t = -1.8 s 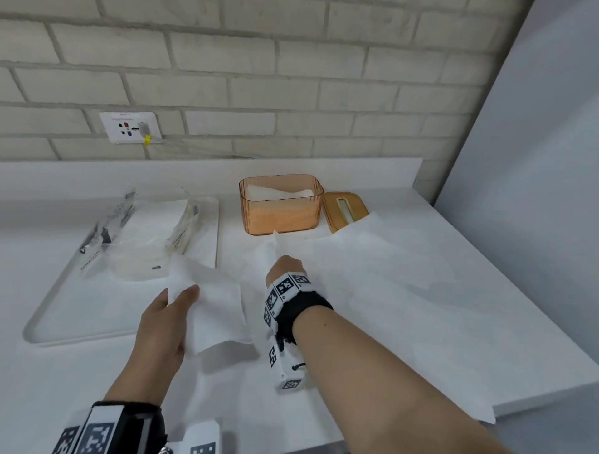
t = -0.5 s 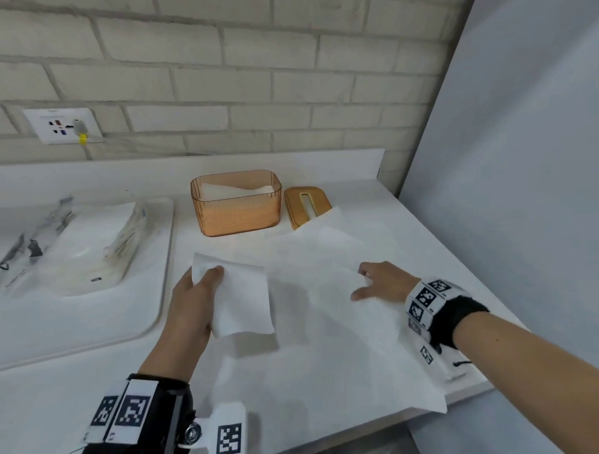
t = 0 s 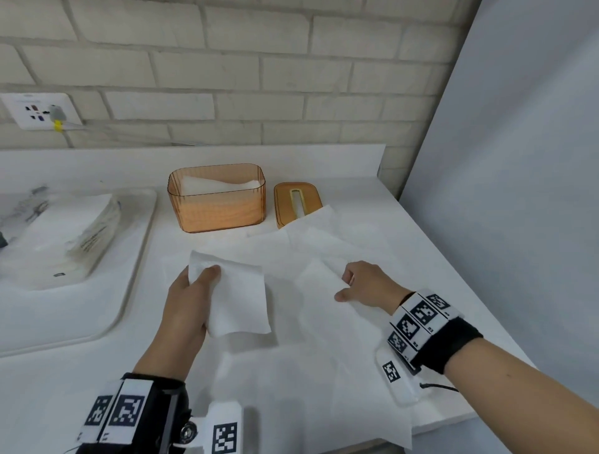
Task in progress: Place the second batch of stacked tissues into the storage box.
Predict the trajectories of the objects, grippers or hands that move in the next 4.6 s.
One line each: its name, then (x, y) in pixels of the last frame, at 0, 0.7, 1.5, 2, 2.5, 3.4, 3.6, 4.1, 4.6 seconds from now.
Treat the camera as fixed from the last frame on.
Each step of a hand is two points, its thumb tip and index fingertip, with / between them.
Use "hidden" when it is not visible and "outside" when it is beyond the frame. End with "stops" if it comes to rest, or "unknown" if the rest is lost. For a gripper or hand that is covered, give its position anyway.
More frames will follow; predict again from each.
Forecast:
stack of loose white tissues: (234, 295) (295, 274) (255, 283) (259, 287) (277, 285) (240, 266) (226, 269) (189, 268) (214, 260)
white tissue sheet: (335, 304) (297, 271) hidden hidden hidden hidden hidden hidden hidden
small bunch of white tissues: hidden hidden (366, 354) (361, 340) (423, 278) (376, 303) (332, 250) (298, 271) (324, 224)
left hand: (218, 265)/(224, 259) (264, 250)/(281, 244) (235, 271)/(238, 253) (243, 273)/(245, 259) (258, 272)/(263, 258) (224, 258)/(224, 244) (209, 262)/(208, 248) (171, 261)/(167, 248) (198, 253)/(198, 241)
right hand: (332, 296)/(346, 285) (307, 242)/(300, 242) (380, 359)/(404, 357) (389, 324)/(397, 335) (440, 261)/(450, 251) (369, 289)/(375, 283) (326, 230)/(325, 230) (291, 268)/(295, 249) (323, 210)/(324, 210)

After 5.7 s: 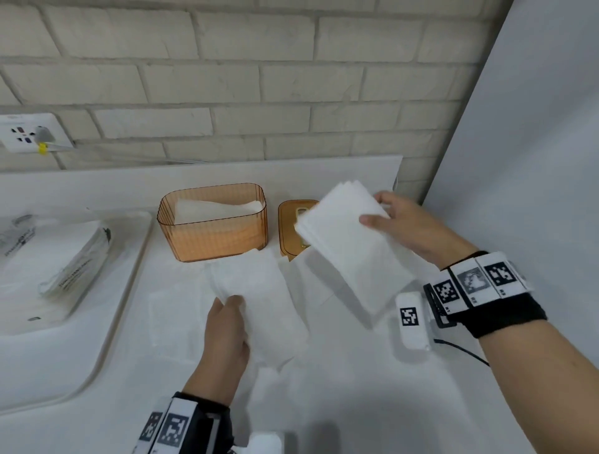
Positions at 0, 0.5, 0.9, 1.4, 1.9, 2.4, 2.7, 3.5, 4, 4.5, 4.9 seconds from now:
stack of loose white tissues: (260, 305) (294, 301) (251, 303) (236, 307) (214, 317) (212, 332) (170, 351) (148, 332) (187, 321) (185, 315) (100, 361)
small bunch of white tissues: (354, 243) (296, 298) hidden hidden hidden hidden hidden hidden hidden hidden hidden
small bunch of white tissues: hidden hidden (380, 294) (397, 211) (319, 278) (321, 273) (331, 244) (257, 277) (272, 228) (189, 311) hidden
left hand: (243, 296)/(247, 277) (276, 285)/(280, 268) (234, 294)/(230, 274) (219, 301)/(218, 281) (194, 310)/(192, 288) (192, 324)/(190, 305) (149, 350)/(148, 331) (123, 325)/(128, 308) (165, 314)/(167, 291) (151, 300)/(161, 283) (63, 358)/(73, 335)
right hand: (357, 214)/(361, 210) (310, 261)/(310, 252) (379, 290)/(403, 279) (397, 219)/(406, 196) (329, 272)/(313, 249) (330, 258)/(327, 253) (345, 226)/(346, 222) (267, 261)/(255, 253) (269, 214)/(264, 209) (189, 280)/(191, 286) (216, 290)/(205, 274)

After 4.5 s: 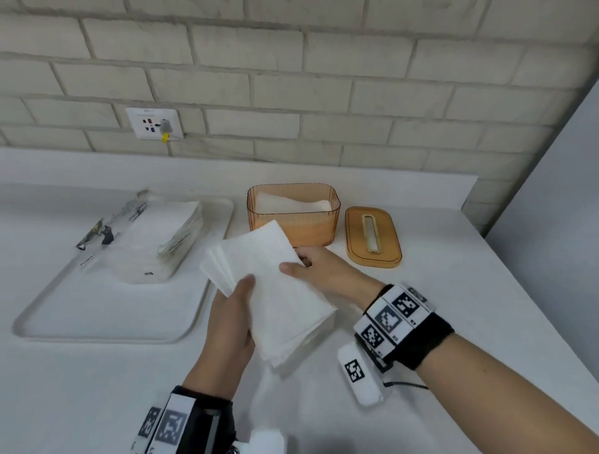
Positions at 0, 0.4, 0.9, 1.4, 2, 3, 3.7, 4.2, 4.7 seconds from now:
stack of loose white tissues: (273, 291) (204, 315) (206, 310) (208, 313) (208, 317) (311, 271) (334, 271) (324, 253) (313, 268)
white tissue sheet: hidden (296, 298) (297, 263) (324, 290) (303, 309) (315, 269) hidden hidden hidden
left hand: (250, 272)/(256, 260) (181, 306)/(186, 290) (187, 300)/(191, 287) (185, 303)/(189, 287) (185, 309)/(187, 294) (276, 237)/(303, 244) (293, 245)/(315, 242) (285, 243)/(298, 240) (273, 247)/(286, 246)
right hand: (281, 261)/(279, 267) (289, 277)/(278, 261) (289, 245)/(294, 247) (298, 270)/(294, 273) (287, 293)/(280, 280) (329, 231)/(337, 216) (359, 237)/(361, 250) (379, 198)/(371, 201) (351, 208)/(346, 217)

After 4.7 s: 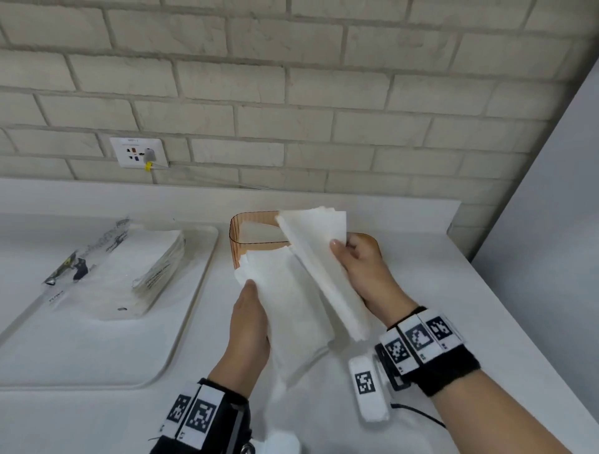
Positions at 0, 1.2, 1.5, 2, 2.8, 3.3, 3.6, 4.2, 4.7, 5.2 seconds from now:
stack of loose white tissues: (295, 301) (300, 302) (294, 277) (279, 259) (296, 298) (296, 301) (297, 303) (298, 264) (294, 266) (289, 267)
left hand: (253, 280)/(268, 277) (281, 270)/(291, 266) (294, 272)/(291, 257) (274, 252)/(274, 243) (279, 313)/(271, 306) (278, 309)/(275, 302) (280, 312)/(281, 299) (289, 288)/(285, 268) (302, 276)/(293, 264) (294, 271)/(290, 261)
right hand: (333, 239)/(327, 248) (308, 257)/(314, 250) (301, 285)/(306, 257) (313, 286)/(309, 276) (327, 298)/(325, 278) (323, 311)/(327, 296) (324, 314)/(322, 297) (315, 259)/(310, 248) (305, 269)/(304, 238) (300, 286)/(302, 254)

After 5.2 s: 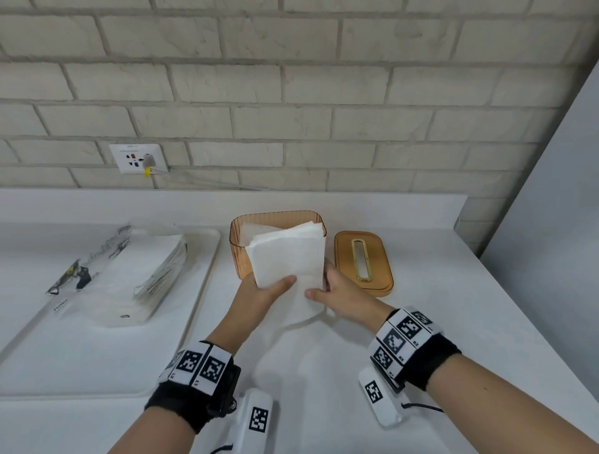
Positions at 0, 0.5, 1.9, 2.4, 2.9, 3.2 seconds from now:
stack of loose white tissues: (289, 270) (281, 262) (300, 289) (303, 282) (301, 282) (298, 259)
left hand: (294, 274)/(290, 264) (282, 256)/(277, 247) (282, 295)/(280, 283) (279, 287)/(278, 275) (275, 276)/(276, 269) (259, 262)/(259, 257)
right hand: (301, 289)/(304, 256) (303, 289)/(303, 275) (336, 283)/(319, 255) (336, 273)/(340, 253) (332, 271)/(328, 263) (329, 252)/(325, 245)

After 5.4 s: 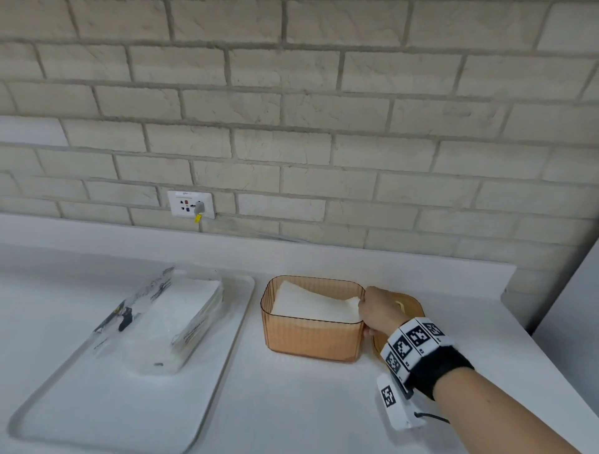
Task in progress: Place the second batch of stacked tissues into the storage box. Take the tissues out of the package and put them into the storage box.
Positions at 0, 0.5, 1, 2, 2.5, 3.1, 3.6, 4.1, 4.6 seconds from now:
orange translucent storage box: hidden (317, 425) (300, 403) (298, 386) (297, 399) stops
neat stack of folded white tissues: (183, 304) (183, 304) (183, 304) (189, 297) (230, 235) (306, 310) (300, 354) (306, 338) (305, 364)

